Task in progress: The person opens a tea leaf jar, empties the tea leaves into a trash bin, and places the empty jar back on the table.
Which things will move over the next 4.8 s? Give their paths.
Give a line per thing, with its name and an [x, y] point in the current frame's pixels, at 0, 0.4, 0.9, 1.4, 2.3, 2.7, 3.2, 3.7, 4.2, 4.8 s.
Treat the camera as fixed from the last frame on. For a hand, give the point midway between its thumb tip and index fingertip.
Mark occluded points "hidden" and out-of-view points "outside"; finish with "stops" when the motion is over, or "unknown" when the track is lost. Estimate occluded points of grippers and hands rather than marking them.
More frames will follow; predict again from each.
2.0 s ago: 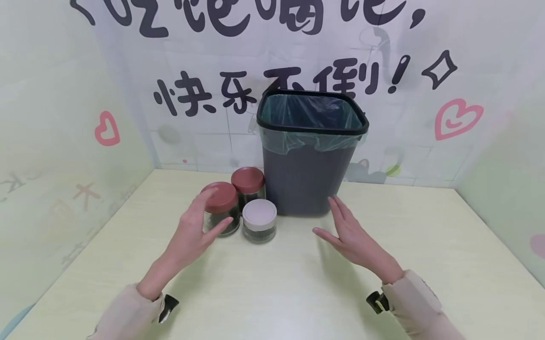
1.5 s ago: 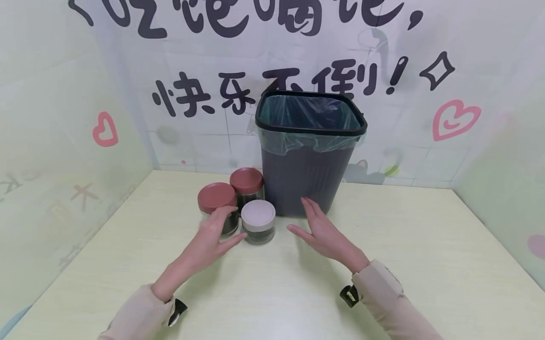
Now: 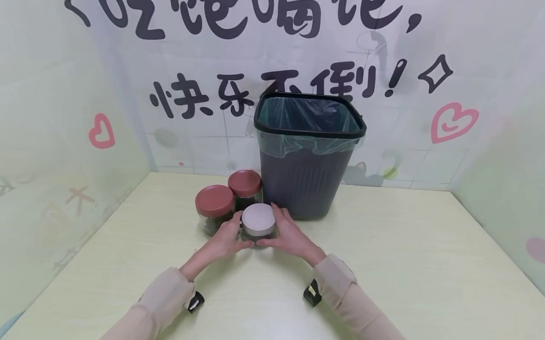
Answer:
small clear glass tea jar: [259, 237] [265, 239] [274, 245] [280, 250] [288, 257] stops
pale pink jar lid: [258, 217] [265, 220] [273, 226] [281, 232] [290, 238] stops
left hand: [241, 226] [248, 227] [263, 232] [272, 240] [281, 247] stops
right hand: [258, 222] [264, 224] [269, 226] [273, 234] [276, 239] [279, 239] stops

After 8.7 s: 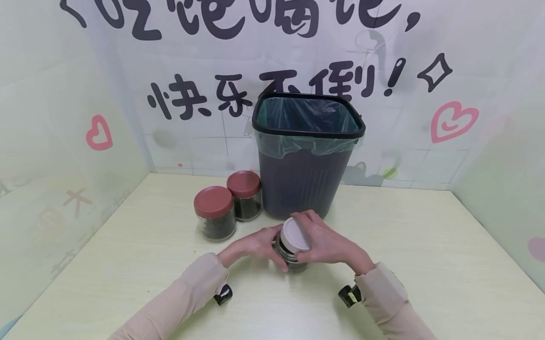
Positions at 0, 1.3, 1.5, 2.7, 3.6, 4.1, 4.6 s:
small clear glass tea jar: [290, 256] [294, 252] [294, 252] [284, 243] [238, 172] [225, 118] [246, 90]
pale pink jar lid: [296, 234] [343, 224] stops
left hand: [284, 247] [285, 250] [286, 251] [277, 242] [232, 170] [219, 119] [236, 90]
right hand: [287, 235] [335, 227] [333, 226] [346, 196] [360, 129] [347, 120] [340, 124]

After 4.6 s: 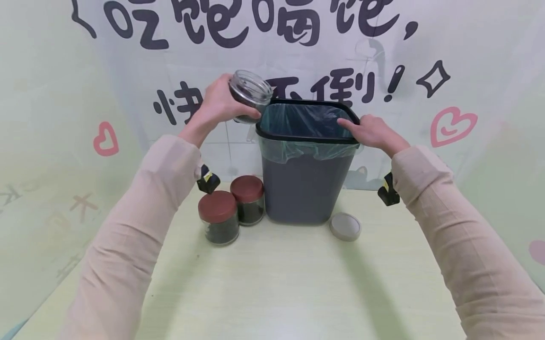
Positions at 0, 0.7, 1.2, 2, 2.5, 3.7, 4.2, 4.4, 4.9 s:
small clear glass tea jar: [250, 96] [281, 97] [289, 109] [292, 100] [293, 97] [299, 94] [298, 99] stops
left hand: [240, 97] [272, 99] [280, 107] [283, 97] [285, 94] [298, 97] stops

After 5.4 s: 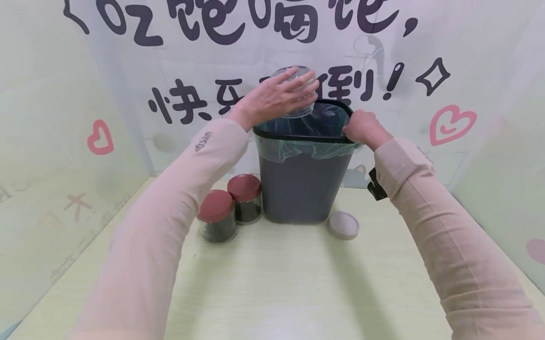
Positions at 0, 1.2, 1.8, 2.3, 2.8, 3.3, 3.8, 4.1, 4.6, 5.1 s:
small clear glass tea jar: [295, 92] [254, 80] [230, 124] [245, 172] [280, 213] [296, 235] [305, 240] [309, 240] [317, 239] [329, 236]
left hand: [294, 93] [247, 80] [225, 122] [239, 170] [275, 214] [289, 233] [296, 240] [299, 240] [306, 240] [315, 239]

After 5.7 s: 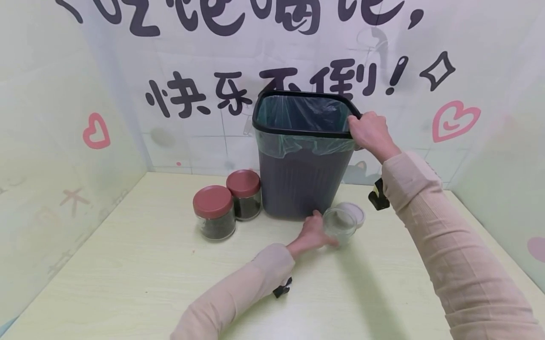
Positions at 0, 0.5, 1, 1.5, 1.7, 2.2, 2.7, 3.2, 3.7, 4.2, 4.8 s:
glass tea jar with red lid: [215, 212] [215, 212] [215, 212] [215, 212] [215, 212] [215, 212] [215, 212] [215, 212] [215, 212] [212, 214] [224, 224]
left hand: [320, 228] [324, 230] [322, 228] [311, 217] [298, 212] [265, 228] [223, 239] [195, 227] [200, 212] [201, 212] [215, 222]
right hand: [348, 124] [349, 124] [347, 122] [358, 127] [360, 148] [330, 199] [293, 215] [259, 213] [231, 207] [216, 212] [223, 218]

